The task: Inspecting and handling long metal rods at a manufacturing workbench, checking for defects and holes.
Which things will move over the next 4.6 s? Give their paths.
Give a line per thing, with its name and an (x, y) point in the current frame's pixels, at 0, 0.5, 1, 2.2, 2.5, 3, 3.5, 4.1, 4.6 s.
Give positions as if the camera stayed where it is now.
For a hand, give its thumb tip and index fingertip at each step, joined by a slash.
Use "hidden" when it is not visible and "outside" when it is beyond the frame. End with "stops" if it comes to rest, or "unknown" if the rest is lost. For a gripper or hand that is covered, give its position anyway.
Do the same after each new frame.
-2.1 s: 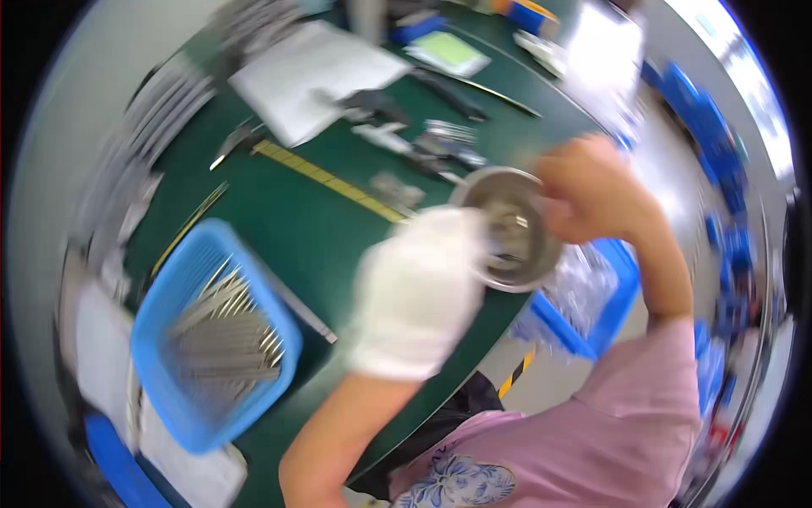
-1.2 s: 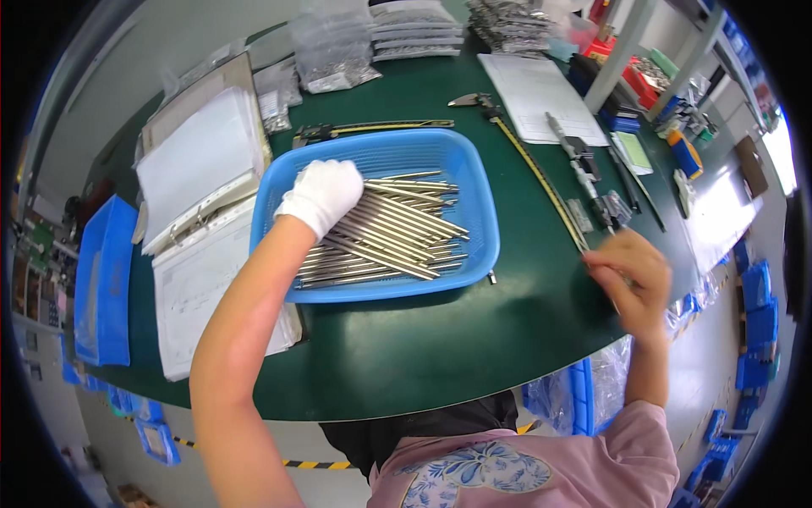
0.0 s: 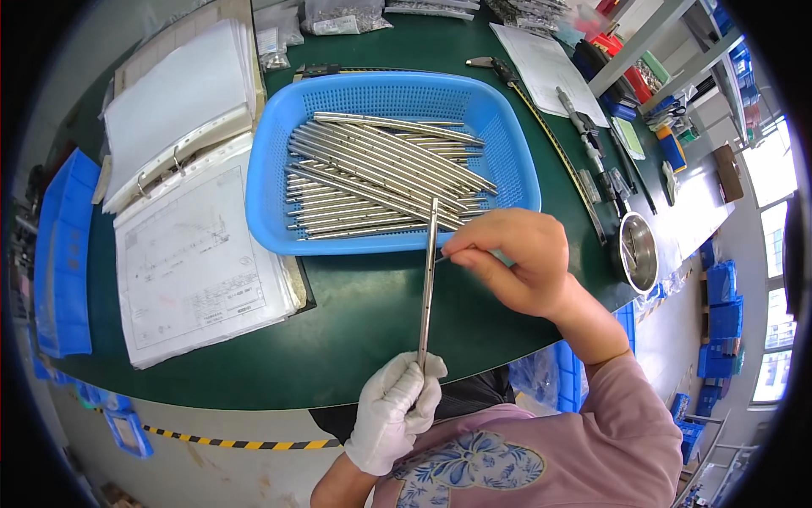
long steel rod with holes: (428, 284) (433, 281) (435, 277) (440, 259) (441, 258) (442, 255) (442, 249) (448, 257) (456, 255)
thin metal pin gauge: (441, 259) (442, 262) (442, 264) (448, 270) (446, 279) (455, 317) (452, 330) (458, 324) (462, 321)
left hand: (413, 363)/(441, 368) (417, 360)/(444, 365) (420, 361)/(446, 362) (430, 336)/(459, 339) (434, 341)/(460, 337) (434, 336)/(461, 330) (435, 330)/(459, 323) (435, 365)/(466, 351) (453, 365)/(464, 339)
right hand: (462, 250)/(457, 244) (455, 265)/(456, 254) (451, 268)/(461, 261) (455, 269)/(477, 272) (450, 275)/(470, 277) (463, 312)/(491, 311) (453, 323)/(479, 322) (467, 321)/(488, 318) (469, 320)/(490, 317)

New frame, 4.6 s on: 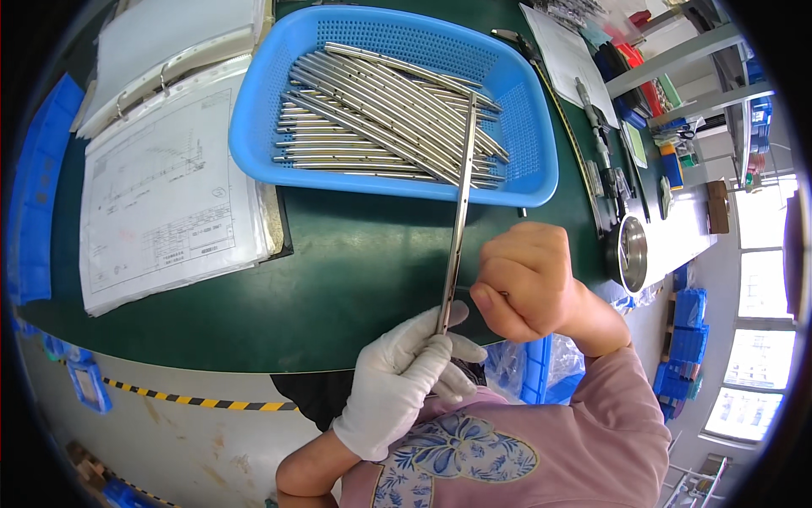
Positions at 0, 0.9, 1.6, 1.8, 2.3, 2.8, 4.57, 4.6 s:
long steel rod with holes: (461, 216) (462, 213) (449, 206) (445, 205) (444, 207) (443, 207) (454, 207) (455, 208)
thin metal pin gauge: (463, 287) (457, 326) (472, 311) (457, 318) (451, 323) (454, 321) (451, 279) (452, 280)
left hand: (443, 336)/(455, 309) (445, 338)/(454, 305) (433, 331)/(433, 296) (431, 324)/(441, 298) (427, 324)/(450, 293) (421, 320)/(449, 295) (413, 311)/(450, 298) (413, 312)/(450, 298)
right hand: (470, 287)/(494, 287) (462, 332)/(486, 322) (478, 318)/(500, 309) (466, 325)/(486, 316) (457, 333)/(479, 321) (445, 324)/(472, 306) (461, 282)/(471, 274) (459, 283)/(470, 276)

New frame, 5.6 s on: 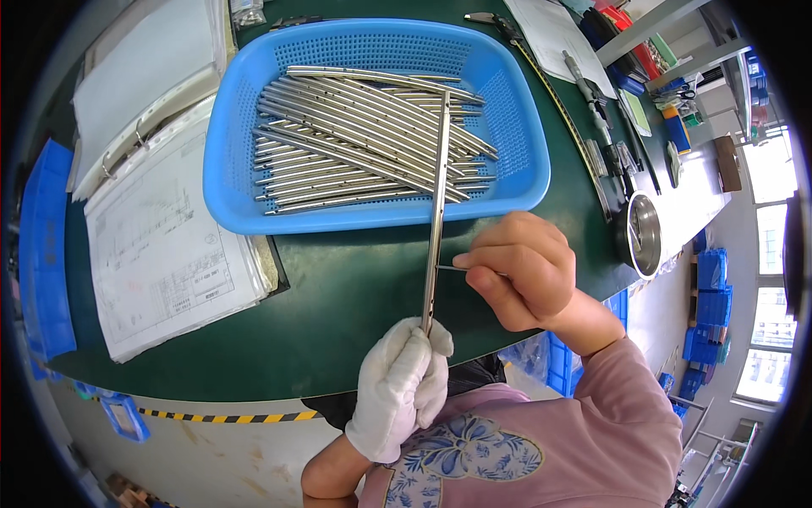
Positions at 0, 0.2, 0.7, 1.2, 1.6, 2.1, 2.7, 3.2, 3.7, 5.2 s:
long steel rod with holes: (438, 213) (440, 214) (436, 213) (435, 215) (434, 216) (430, 214) (428, 217) (312, 190) (233, 133) (251, 168)
thin metal pin gauge: (449, 268) (449, 269) (440, 273) (449, 220) (447, 224) (445, 218) (451, 180) (554, 167) (548, 184) hidden
right hand: (462, 270)/(468, 259) (456, 274)/(465, 263) (454, 278)/(459, 272) (464, 219)/(469, 212) (460, 227)/(465, 221) (454, 225)/(466, 219) (464, 177)/(476, 180) (548, 161)/(553, 160) (554, 181)/(559, 175) (507, 238)/(479, 220)

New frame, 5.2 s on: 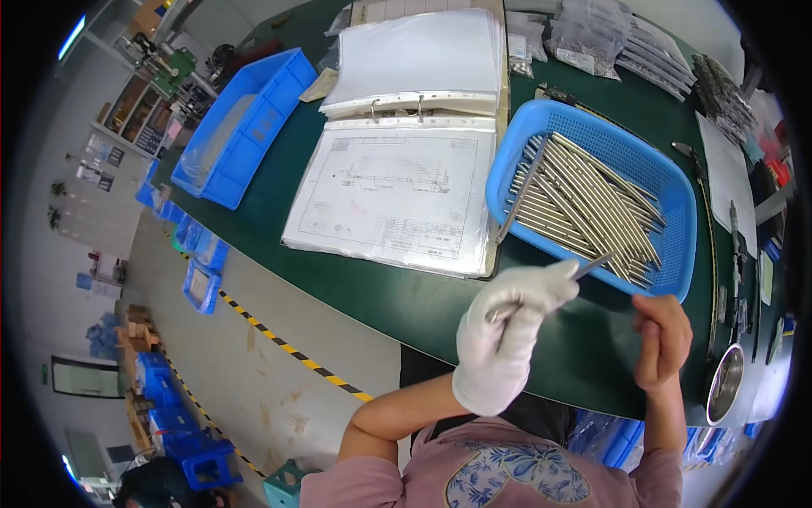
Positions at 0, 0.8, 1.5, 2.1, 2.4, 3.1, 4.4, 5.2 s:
long steel rod with holes: (565, 279) (591, 301) (604, 292) (608, 281) (608, 279) (608, 280) (602, 285) (598, 292)
thin metal pin gauge: hidden hidden (589, 355) (593, 357) (597, 348) (606, 329) (608, 312) (614, 286)
left hand: (542, 308)/(546, 300) (531, 381)/(555, 345) (567, 377)/(596, 328) (577, 375)/(595, 337) (574, 370)/(594, 336) (585, 374)/(601, 346) (572, 387)/(593, 362) (561, 394)/(584, 371)
right hand: (645, 321)/(637, 300) (626, 303)/(620, 279) (602, 370)/(603, 359) (600, 366)/(609, 356) (594, 373)/(601, 369) (619, 336)/(621, 331) (625, 320)/(623, 315) (626, 294)/(628, 286)

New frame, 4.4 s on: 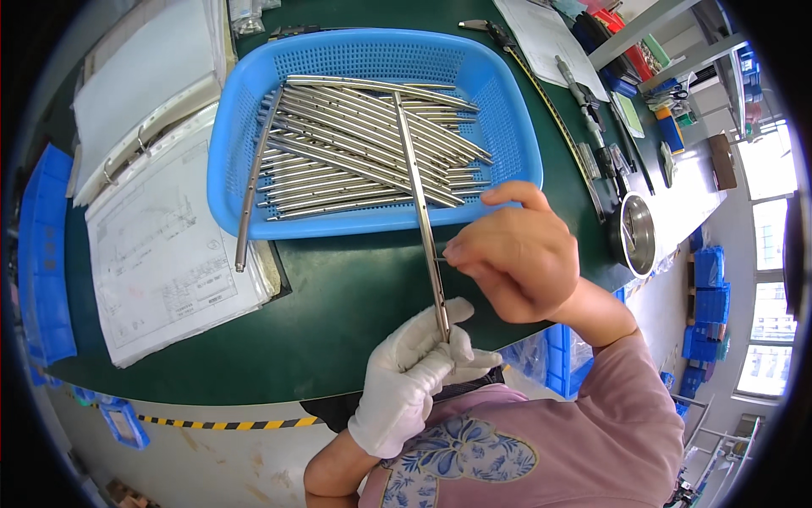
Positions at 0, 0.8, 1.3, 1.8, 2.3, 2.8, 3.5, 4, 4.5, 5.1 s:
long steel rod with holes: (422, 218) (421, 228) (421, 240) (420, 239) (423, 241) (428, 242) (432, 242) (431, 241) (434, 237) (439, 230)
thin metal pin gauge: (440, 259) (431, 224) (427, 190) (426, 195) (454, 187) (447, 192) (437, 200) (436, 238) (442, 241) (446, 282)
left hand: (453, 351)/(462, 306) (447, 363)/(458, 321) (438, 373)/(452, 333) (442, 367)/(448, 336) (443, 366)/(443, 334) (445, 369)/(441, 327) (446, 367)/(445, 331) (446, 365)/(445, 329) (448, 363)/(445, 325) (451, 353)/(449, 319)
right hand: (471, 255)/(463, 254) (454, 223)/(450, 216) (452, 183)/(448, 178) (449, 186)/(446, 180) (468, 184)/(466, 178) (459, 181)/(450, 177) (461, 194)/(457, 191) (460, 233)/(459, 230) (459, 237)/(456, 232) (467, 282)/(462, 276)

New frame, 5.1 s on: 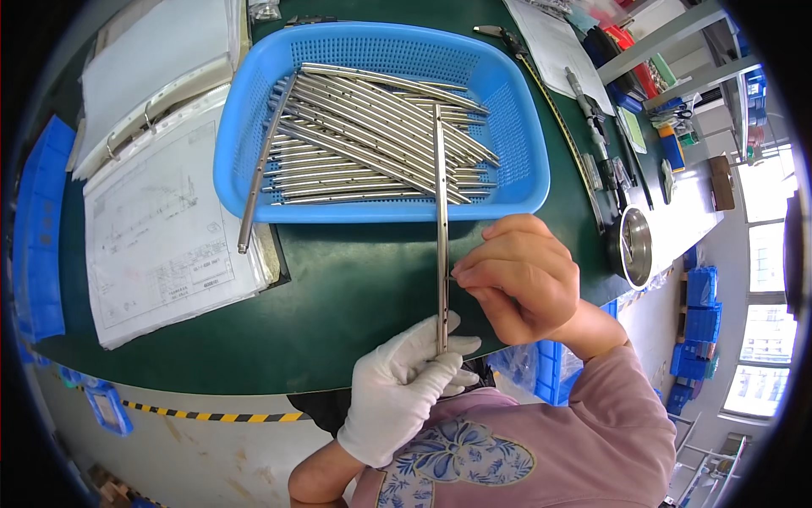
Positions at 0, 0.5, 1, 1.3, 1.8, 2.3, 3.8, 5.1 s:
long steel rod with holes: (443, 229) (442, 218) (442, 216) (442, 211) (441, 205) (393, 195) (272, 157) (272, 157)
long steel rod with holes: (398, 80) (398, 80) (398, 80) (398, 80) (398, 80) (398, 80) (422, 83) (438, 248)
thin metal pin gauge: (452, 278) (453, 296) hidden hidden hidden (500, 282) hidden (468, 216)
left hand: (450, 352)/(448, 318) (455, 344)/(450, 305) (456, 355)/(449, 295) (455, 352)/(445, 294) (451, 344)/(442, 286) (391, 339)/(379, 279) (320, 61)/(333, 57) (413, 354)/(430, 340)
right hand: (472, 280)/(469, 273) (475, 301)/(473, 294) (475, 304)/(466, 294) (474, 303)/(467, 291) (466, 331)/(459, 325) (522, 281)/(526, 273) (535, 240)/(553, 228) (485, 215)/(489, 210)

